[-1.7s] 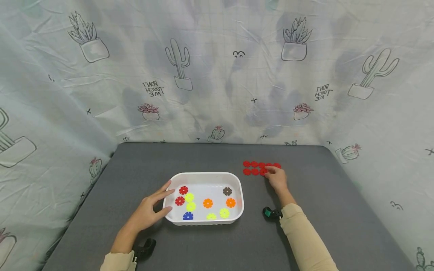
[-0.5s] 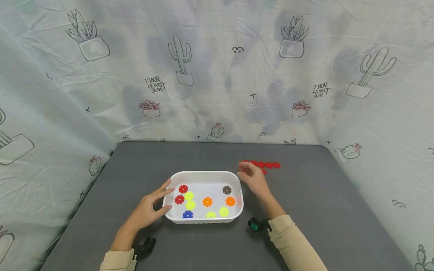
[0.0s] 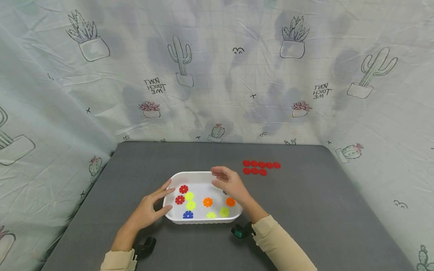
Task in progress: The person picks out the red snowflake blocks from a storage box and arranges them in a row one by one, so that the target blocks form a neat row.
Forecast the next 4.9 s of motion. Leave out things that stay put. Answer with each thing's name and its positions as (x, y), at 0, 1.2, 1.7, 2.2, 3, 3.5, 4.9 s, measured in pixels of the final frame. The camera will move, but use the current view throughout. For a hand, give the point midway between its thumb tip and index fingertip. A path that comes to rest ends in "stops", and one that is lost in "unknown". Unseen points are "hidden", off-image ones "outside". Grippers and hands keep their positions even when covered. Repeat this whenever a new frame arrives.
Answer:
red snowflake block: (180, 199) (180, 199) (180, 201) (178, 204) (178, 205) (178, 202) (212, 174)
right hand: (210, 176) (176, 198) (177, 203) (177, 205) (176, 207) (175, 205) (209, 177)

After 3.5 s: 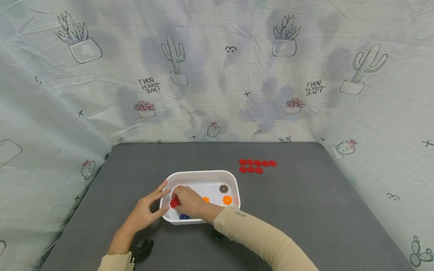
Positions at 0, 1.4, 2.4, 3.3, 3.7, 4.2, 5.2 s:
red snowflake block: (174, 202) (206, 175) (265, 165) (266, 168) stops
right hand: (171, 205) (205, 177) (266, 166) (268, 167) (268, 163) (232, 163) (177, 180)

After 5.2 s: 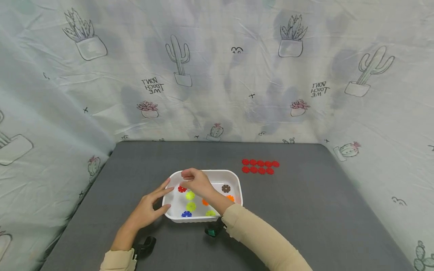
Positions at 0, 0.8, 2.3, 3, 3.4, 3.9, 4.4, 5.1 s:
red snowflake block: (182, 188) (182, 188) (182, 191) (184, 185) (196, 184) (223, 177) (259, 172) (278, 170)
right hand: (177, 180) (178, 186) (177, 194) (180, 186) (193, 183) (221, 177) (258, 173) (280, 170)

